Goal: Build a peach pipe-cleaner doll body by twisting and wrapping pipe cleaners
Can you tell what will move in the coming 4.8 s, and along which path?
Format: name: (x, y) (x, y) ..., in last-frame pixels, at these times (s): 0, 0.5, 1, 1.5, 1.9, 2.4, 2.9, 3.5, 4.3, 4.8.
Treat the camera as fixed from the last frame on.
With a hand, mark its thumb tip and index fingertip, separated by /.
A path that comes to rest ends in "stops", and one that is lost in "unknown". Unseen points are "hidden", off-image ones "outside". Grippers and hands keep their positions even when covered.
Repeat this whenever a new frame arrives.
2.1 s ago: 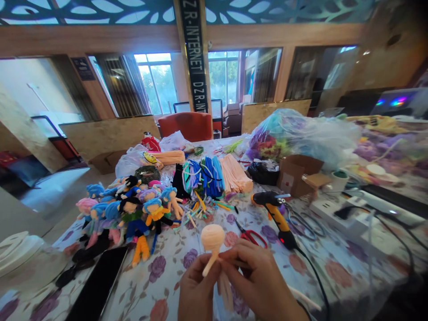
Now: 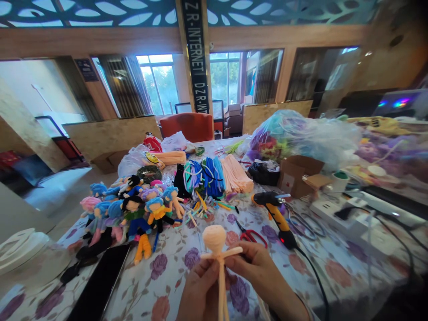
peach pipe-cleaner doll: (219, 257) (221, 254) (223, 251) (221, 252) (223, 253) (216, 250) (217, 252) (217, 251) (205, 256) (221, 257)
left hand: (223, 261)/(223, 263) (222, 256)/(223, 254) (231, 259)/(229, 251) (227, 259)/(227, 260) (226, 261)/(226, 256) (217, 253)/(220, 256) (216, 255)/(223, 265) (220, 255)/(218, 264) (207, 256)/(205, 261) (222, 261)/(216, 261)
right hand: (224, 259)/(224, 267) (224, 258)/(228, 266) (228, 253)/(228, 264) (230, 255)/(230, 261) (231, 256)/(232, 265) (229, 253)/(226, 260) (228, 251)/(231, 259) (233, 253)/(233, 263) (238, 265)/(230, 265) (228, 272)/(227, 279)

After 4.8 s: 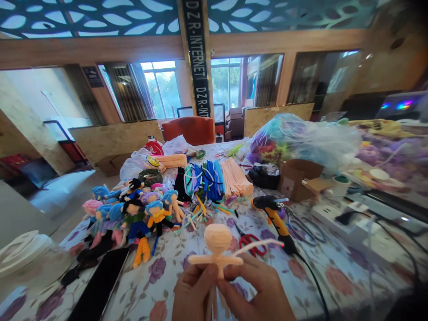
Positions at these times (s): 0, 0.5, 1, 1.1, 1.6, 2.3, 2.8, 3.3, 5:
peach pipe-cleaner doll: (217, 261) (214, 256) (216, 260) (218, 261) (228, 261) (227, 252) (227, 251) (224, 251) (210, 253)
left hand: (219, 265)/(213, 266) (220, 259)/(213, 268) (221, 263)/(219, 267) (223, 264)/(223, 264) (231, 267)/(231, 266) (226, 258)/(223, 256) (225, 256)/(223, 256) (223, 259)/(225, 260) unknown
right hand: (224, 276)/(223, 284) (228, 268)/(229, 275) (234, 267)/(225, 264) (233, 270)/(223, 265) (230, 264)/(229, 280) (227, 254)/(230, 267) (226, 254)/(233, 266) (225, 251)/(224, 258) (216, 260)/(213, 264)

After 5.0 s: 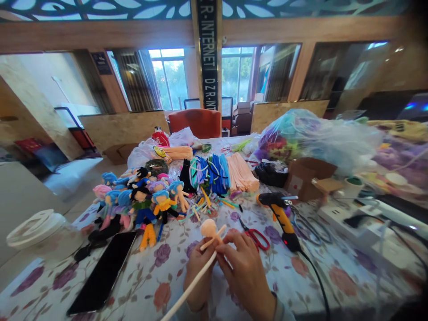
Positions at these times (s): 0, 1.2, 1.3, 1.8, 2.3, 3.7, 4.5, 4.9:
peach pipe-cleaner doll: (214, 243) (218, 248) (218, 249) (217, 250) (216, 248) (220, 252) stops
right hand: (220, 250)/(217, 254) (225, 247)/(228, 257) (225, 248)/(228, 258) (223, 252)/(219, 257) (218, 256)/(214, 258) (225, 253)/(224, 261) (226, 249)/(227, 259) (226, 251)/(230, 262)

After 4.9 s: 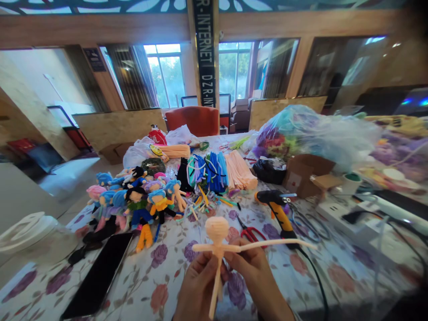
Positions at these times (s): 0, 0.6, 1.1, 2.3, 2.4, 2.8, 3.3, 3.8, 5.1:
peach pipe-cleaner doll: (218, 251) (210, 250) (239, 265) (221, 247) (221, 247) (220, 248) (220, 246) (219, 245) (207, 248)
right hand: (223, 252)/(227, 263) (227, 260)/(221, 254) (221, 272)/(218, 261) (222, 247)/(220, 257) (221, 247)/(220, 255) (220, 248)/(218, 253) (224, 246)/(223, 252) (222, 246)/(220, 252) (216, 258)/(215, 266)

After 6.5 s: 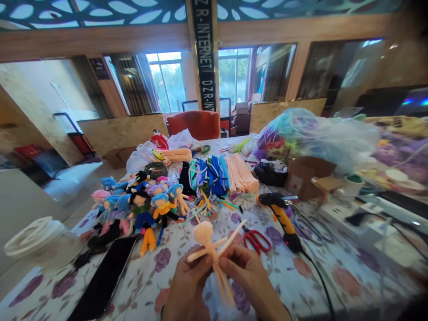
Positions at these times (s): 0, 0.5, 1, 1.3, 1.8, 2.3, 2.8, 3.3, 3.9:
peach pipe-cleaner doll: (211, 251) (216, 249) (215, 251) (213, 251) (215, 254) (214, 255) (214, 252) (215, 254) (200, 252)
left hand: (215, 256)/(215, 250) (226, 268)/(225, 253) (219, 256)/(221, 255) (218, 254)/(221, 255) (218, 259)/(220, 256) (219, 259)/(222, 257) (215, 257)/(219, 250) (217, 254)/(220, 253) (200, 249)/(204, 253)
right hand: (218, 261)/(220, 267) (220, 259)/(223, 266) (221, 262)/(223, 270) (219, 259)/(220, 265) (221, 254)/(219, 262) (220, 255)/(219, 264) (217, 259)/(217, 256) (217, 257)/(216, 260) (221, 257)/(219, 249)

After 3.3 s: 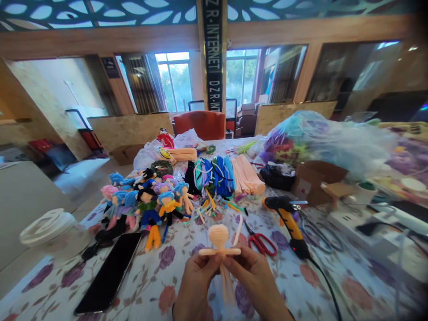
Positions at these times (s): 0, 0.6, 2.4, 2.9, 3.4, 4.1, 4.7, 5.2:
peach pipe-cleaner doll: (221, 254) (206, 251) (127, 258) (207, 283) (206, 291) (205, 306) (205, 303) (205, 302)
left hand: (223, 254)/(226, 253) (206, 248)/(209, 252) (122, 259)/(128, 252) (186, 291)/(191, 295) (183, 286)/(191, 271) outside/(164, 319) (157, 319)/(165, 304) (146, 279)/(161, 261)
right hand: (223, 257)/(222, 260) (227, 258)/(225, 250) unknown

